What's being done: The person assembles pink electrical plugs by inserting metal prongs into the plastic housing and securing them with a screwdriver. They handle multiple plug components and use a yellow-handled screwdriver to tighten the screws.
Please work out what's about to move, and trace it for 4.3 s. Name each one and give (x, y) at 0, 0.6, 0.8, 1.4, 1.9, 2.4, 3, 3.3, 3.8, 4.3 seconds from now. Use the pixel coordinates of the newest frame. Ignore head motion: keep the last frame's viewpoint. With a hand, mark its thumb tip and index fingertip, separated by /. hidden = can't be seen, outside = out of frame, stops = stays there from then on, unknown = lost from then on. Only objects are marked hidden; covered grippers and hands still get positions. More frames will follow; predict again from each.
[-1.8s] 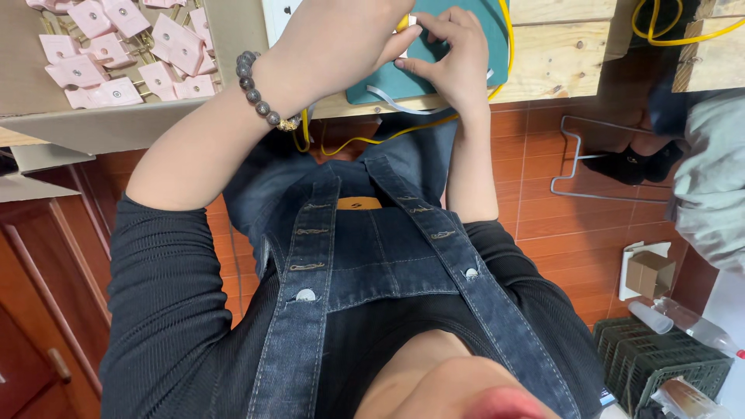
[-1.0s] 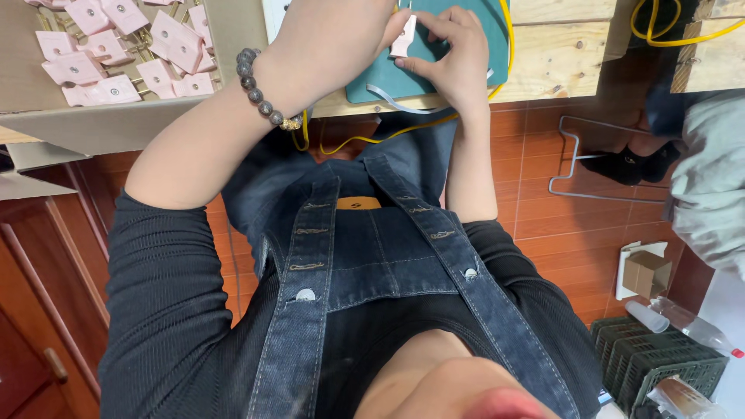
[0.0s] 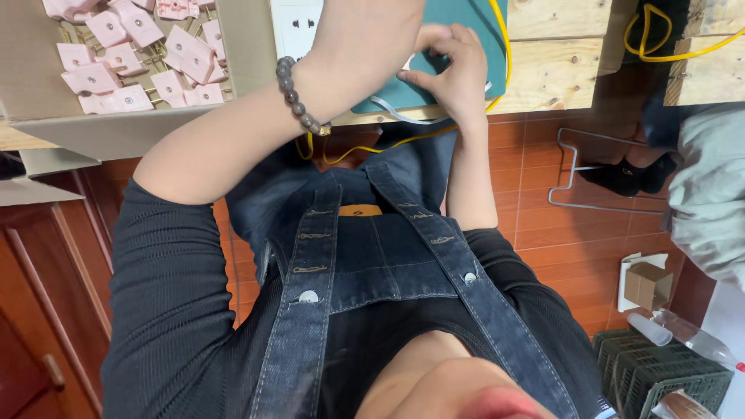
pink plug base with metal prongs: (409, 62) (408, 52) (410, 49) (415, 40) stops
pink plug cover: hidden (409, 48) (411, 45) (416, 36) (419, 36) (419, 38) (455, 44) (454, 43) hidden hidden
yellow-handled screwdriver: hidden hidden (423, 16) (372, 23) (347, 49) (343, 74) stops
left hand: (437, 20)/(393, 29) (429, 18)/(387, 30) (410, 28)/(399, 34) (392, 27)/(360, 42) (354, 56)/(345, 52) (341, 87)/(340, 78) (339, 89)/(339, 80) (343, 86)/(342, 77) (344, 83)/(342, 72) (339, 80)/(337, 70)
right hand: (394, 78)/(426, 63) (393, 74)/(415, 42) (392, 69)/(413, 44) (400, 60)/(427, 26) (407, 61)/(430, 31) (404, 63)/(430, 36) (445, 70)/(465, 48) (440, 67)/(459, 38) (388, 37)/(399, 36) (392, 37)/(389, 35)

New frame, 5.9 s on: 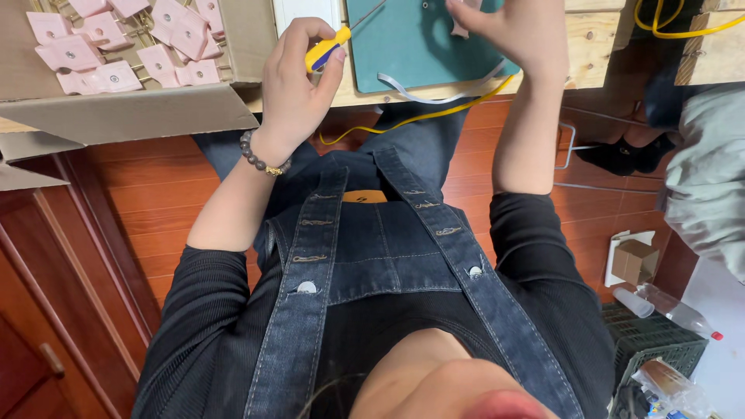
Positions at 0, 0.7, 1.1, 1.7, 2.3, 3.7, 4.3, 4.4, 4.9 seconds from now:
pink plug base with metal prongs: (463, 14) (449, 11) (435, 9) stops
yellow-handled screwdriver: (334, 43) (396, 58) (364, 41) (364, 54) (358, 52) (353, 59) outside outside outside
left hand: (337, 55)/(332, 44) (392, 72)/(389, 63) (363, 59)/(360, 49) (364, 78)/(367, 66) (357, 73)/(360, 61) (352, 73)/(355, 62) (342, 29)/(345, 5) (345, 24)/outside (344, 22)/outside
right hand: (449, 5)/(471, 35) (447, 32)/(467, 5) (431, 36)/(454, 10) (415, 36)/(431, 5) (426, 32)/(432, 18) outside outside outside (436, 21)/outside

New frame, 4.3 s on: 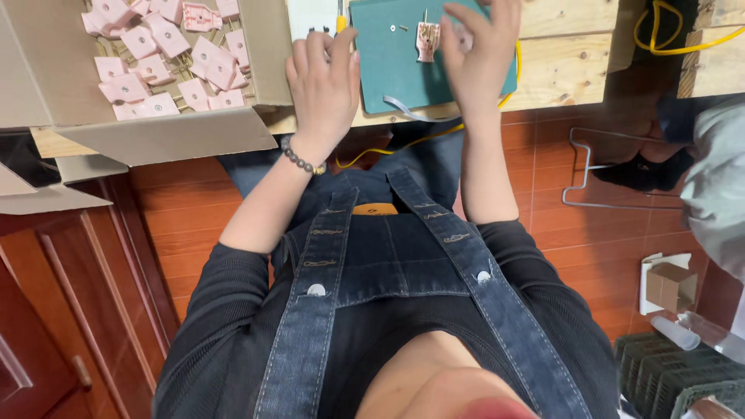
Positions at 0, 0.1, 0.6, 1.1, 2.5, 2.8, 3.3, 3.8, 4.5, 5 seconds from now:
pink plug base with metal prongs: (427, 41) (427, 41) (427, 41) (427, 41) (405, 83) (405, 81) (408, 79) (402, 79) (404, 75) (400, 73)
yellow-handled screwdriver: (341, 22) (341, 12) (339, 23) (338, 25) (382, 27) stops
left hand: (351, 58)/(353, 38) (353, 54)/(353, 33) (353, 53)/(351, 17) (356, 54)/(351, 15) (408, 72)/(404, 57) (404, 76)/(395, 62) (402, 77)/(404, 58) (403, 114)/(400, 43) (405, 108)/(392, 37) (401, 88)/(397, 77)
right hand: (444, 18)/(445, 13) (456, 17)/(456, 12) (434, 48)/(448, 21) (415, 72)/(436, 25) (397, 106)/(408, 64) (397, 101)/(406, 61) (397, 98)/(406, 62) (395, 105)/(411, 57) (430, 67)/(392, 54) (412, 74)/(382, 64)

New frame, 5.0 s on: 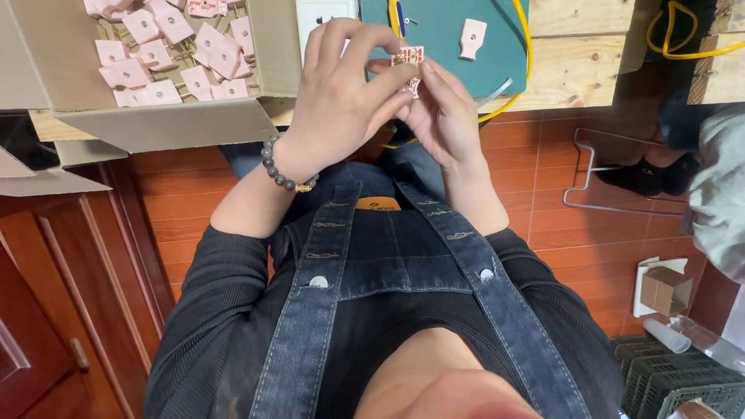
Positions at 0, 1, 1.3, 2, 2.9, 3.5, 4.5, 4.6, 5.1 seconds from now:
pink plug base with metal prongs: (410, 68) (409, 92) (408, 92) (409, 74) (453, 51) (450, 55) (438, 66) (436, 68) (434, 72)
yellow-handled screwdriver: (396, 17) (396, 17) (396, 17) (396, 17) (387, 21) (392, 12) (356, 89) (362, 101) (393, 111)
left hand: (410, 84)/(407, 72) (399, 68)/(391, 74) (389, 66)/(392, 73) (391, 38)/(396, 16) (371, 34)/(374, 34) (385, 33)/(390, 19) (366, 109)/(375, 76) (374, 120)/(383, 83) (407, 123)/(411, 93)
right hand: (421, 69)/(391, 57) (414, 77)/(392, 66) (412, 79)/(391, 67) (425, 72)/(402, 49) (449, 58)/(479, 9) (439, 63)/(472, 13) (444, 71)/(448, 30) (443, 71)/(448, 31) (438, 72)/(461, 24)

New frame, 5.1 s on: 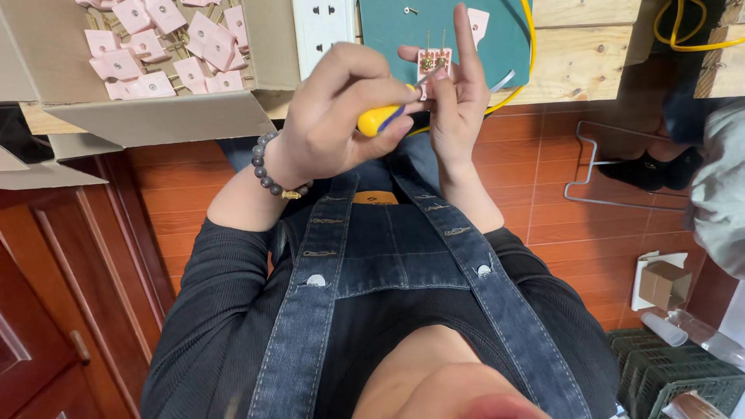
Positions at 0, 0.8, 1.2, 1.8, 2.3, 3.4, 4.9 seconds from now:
pink plug base with metal prongs: (433, 68) (433, 70) (435, 69) (444, 62) (463, 56) (462, 53) (451, 48)
yellow-handled screwdriver: (387, 115) (385, 123) (396, 133) (390, 108) (395, 108) (388, 92) (372, 82)
left hand: (403, 124)/(408, 92) (398, 139)/(399, 117) (410, 141)/(410, 114) (402, 118)/(360, 122) (399, 118)/(390, 102) (401, 112)/(374, 89) (387, 74)/(369, 76)
right hand: (437, 69)/(461, 18) (438, 73)/(441, 32) (441, 71)/(442, 32) (448, 71)/(460, 33) (463, 66)/(483, 25) (462, 63)/(481, 22) (450, 57)/(469, 15)

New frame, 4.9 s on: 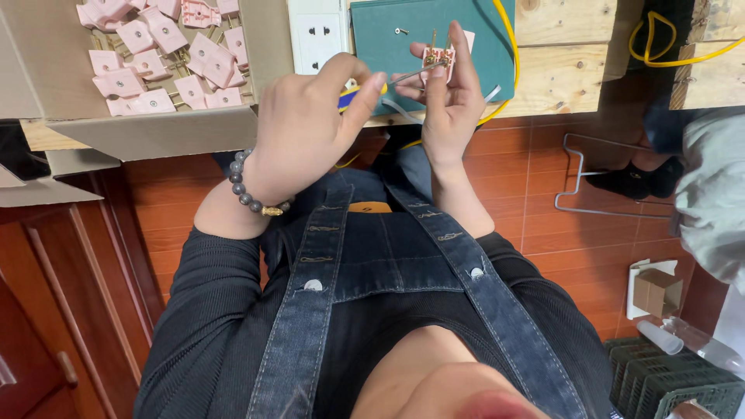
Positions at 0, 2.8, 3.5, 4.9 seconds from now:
pink plug base with metal prongs: (438, 63) (473, 74) (488, 53) (424, 42)
yellow-handled screwdriver: (364, 94) outside stops
yellow cable: (516, 70) (504, 25) (367, 117) (386, 125)
left hand: (378, 86)/(361, 88) outside (334, 31)/outside (406, 80)/(405, 71)
right hand: (437, 71)/(454, 33) (474, 76)/(482, 40) (489, 56)/(500, 9) (429, 57)/outside

